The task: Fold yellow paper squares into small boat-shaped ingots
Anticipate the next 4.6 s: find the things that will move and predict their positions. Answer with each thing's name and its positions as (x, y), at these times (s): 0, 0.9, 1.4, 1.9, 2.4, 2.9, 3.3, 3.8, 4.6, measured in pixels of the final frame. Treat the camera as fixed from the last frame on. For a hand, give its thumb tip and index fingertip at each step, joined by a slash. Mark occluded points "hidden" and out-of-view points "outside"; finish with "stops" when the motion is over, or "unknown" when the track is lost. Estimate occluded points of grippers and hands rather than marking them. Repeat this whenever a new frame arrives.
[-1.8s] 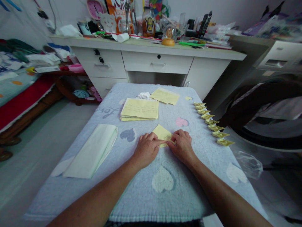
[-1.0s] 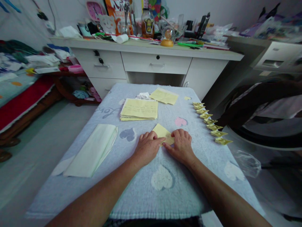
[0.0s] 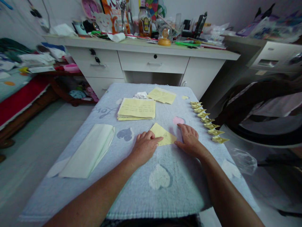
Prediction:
partly folded yellow paper square: (163, 135) (163, 130) (161, 132) (159, 145) stops
left hand: (156, 145)/(163, 139) (158, 143)/(145, 119) (151, 132)/(151, 133) (156, 139)/(155, 133) (155, 142)/(157, 136) stops
right hand: (176, 140)/(177, 126) (167, 138)/(168, 137) (162, 147)/(156, 141) (165, 137)/(166, 134) (167, 136)/(165, 136) (166, 143)/(159, 141) (165, 145)/(159, 143) (163, 145)/(158, 145) (164, 138)/(165, 140)

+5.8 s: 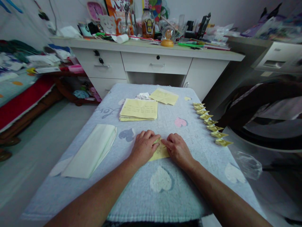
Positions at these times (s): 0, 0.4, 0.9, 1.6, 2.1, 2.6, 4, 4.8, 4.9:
right hand: (166, 144)/(161, 144) (165, 146)/(161, 145) (166, 147)/(162, 146) (165, 148)/(160, 147) (165, 149)/(160, 147) (165, 149)/(160, 146) (165, 149)/(158, 144) (167, 150)/(160, 144) (167, 151)/(161, 145)

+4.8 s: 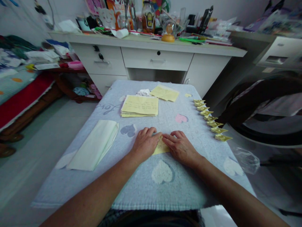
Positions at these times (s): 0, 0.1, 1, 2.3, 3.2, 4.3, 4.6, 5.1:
partly folded yellow paper square: (161, 145) (161, 145) (164, 144) (167, 135) (163, 132) stops
left hand: (159, 139)/(163, 134) (159, 139)/(163, 134) (157, 141)/(162, 135) (158, 134)/(156, 132) (151, 137)/(154, 137) stops
right hand: (168, 145)/(161, 140) (168, 146)/(162, 140) (185, 153)/(179, 152) (175, 126)/(175, 124) (164, 139)/(166, 142) stops

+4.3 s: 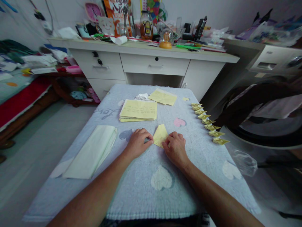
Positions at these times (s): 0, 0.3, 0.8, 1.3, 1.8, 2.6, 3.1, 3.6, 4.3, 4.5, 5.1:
partly folded yellow paper square: (161, 137) (162, 136) (161, 136) (161, 136) (161, 137) (161, 134) (163, 139) (162, 138) (163, 137) (163, 139) (155, 146)
left hand: (152, 141)/(152, 141) (152, 141)/(153, 140) (152, 141)/(153, 141) (152, 141)/(152, 141) (153, 142)/(157, 137) (152, 140)/(157, 137) (151, 141)/(157, 137) (151, 141)/(154, 132) (153, 141)/(153, 139) (154, 140)/(155, 140) (152, 134)/(148, 129)
right hand: (163, 142)/(166, 145) (164, 142)/(166, 146) (163, 142)/(166, 146) (163, 142)/(166, 145) (163, 142)/(164, 141) (162, 152)/(153, 147) (176, 159)/(167, 154) (167, 140)/(167, 131) (163, 142)/(165, 125) (165, 138)/(170, 122) (165, 139)/(165, 132)

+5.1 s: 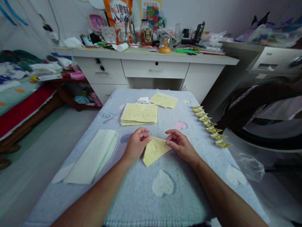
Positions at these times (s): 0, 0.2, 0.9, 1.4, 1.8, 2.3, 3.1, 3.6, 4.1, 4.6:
partly folded yellow paper square: (156, 150) (156, 151) (160, 144) (161, 144) (161, 144) (161, 144) (160, 145) stops
left hand: (152, 137)/(149, 132) (154, 140)/(151, 133) (155, 146)/(158, 141) (158, 155)/(160, 143) (158, 154)/(160, 145) (158, 151)/(160, 146) (157, 152)/(159, 145) (156, 147)/(157, 148) (157, 146)/(155, 147) (155, 144)/(152, 145)
right hand: (166, 143)/(166, 135) (165, 146)/(164, 142) (168, 144)/(167, 141) (167, 152)/(162, 142) (166, 155)/(162, 141) (165, 152)/(162, 142) (168, 149)/(163, 142) (167, 146)/(164, 145) (166, 145)/(167, 146) (167, 144)/(168, 145)

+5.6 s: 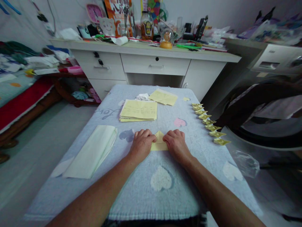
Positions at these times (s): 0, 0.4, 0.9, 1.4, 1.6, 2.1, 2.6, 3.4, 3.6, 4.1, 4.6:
partly folded yellow paper square: (159, 142) (158, 142) (158, 142) (159, 142) (159, 142) (160, 141) (165, 132) (166, 135) (162, 139) (162, 142) (162, 139)
left hand: (151, 141)/(155, 142) (156, 142)/(154, 141) (149, 141)/(149, 138) (146, 142)/(148, 138) (148, 142)/(150, 137) (154, 140)/(152, 141) (162, 142)/(160, 138) (158, 144)/(155, 131) (154, 146)/(160, 142) (154, 149)/(156, 150) (155, 145)/(154, 148)
right hand: (166, 140)/(164, 141) (160, 140)/(163, 141) (163, 141)/(166, 136) (173, 140)/(174, 134) (171, 138)/(171, 135) (168, 138)/(170, 137) (164, 140)/(162, 135) (173, 138)/(171, 136) (170, 141)/(165, 139) (173, 146)/(167, 143) (172, 141)/(171, 142)

